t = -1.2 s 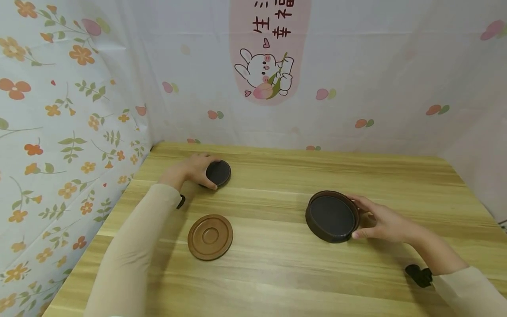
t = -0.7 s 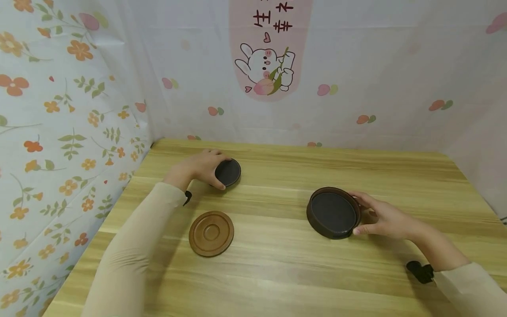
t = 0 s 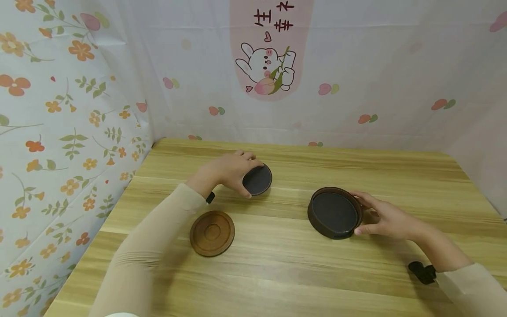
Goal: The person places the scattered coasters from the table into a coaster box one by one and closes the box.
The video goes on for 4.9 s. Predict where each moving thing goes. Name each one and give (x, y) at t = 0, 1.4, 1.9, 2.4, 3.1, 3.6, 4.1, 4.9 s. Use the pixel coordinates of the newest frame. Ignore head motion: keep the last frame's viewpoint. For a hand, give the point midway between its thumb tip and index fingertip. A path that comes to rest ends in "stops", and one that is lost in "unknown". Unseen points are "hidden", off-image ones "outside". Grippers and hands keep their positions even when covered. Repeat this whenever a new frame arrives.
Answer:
round black coaster: (257, 180) (323, 200) (335, 206) (344, 213) (337, 211) stops
left hand: (261, 182) (326, 203) (339, 209) (348, 215) (337, 208) (293, 194) (234, 208) (219, 233)

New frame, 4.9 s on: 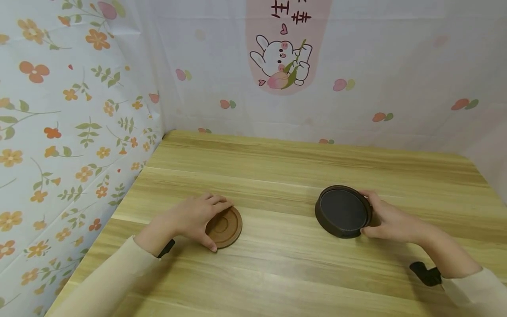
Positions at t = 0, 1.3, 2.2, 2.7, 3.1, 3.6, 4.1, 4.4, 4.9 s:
round brown wooden coaster: (221, 225) (224, 223) (246, 215) (262, 213) (275, 209) (298, 206) (320, 203) (331, 203) (344, 202)
left hand: (228, 227) (231, 224) (253, 217) (268, 216) (280, 213) (302, 209) (325, 205) (334, 205) (348, 203)

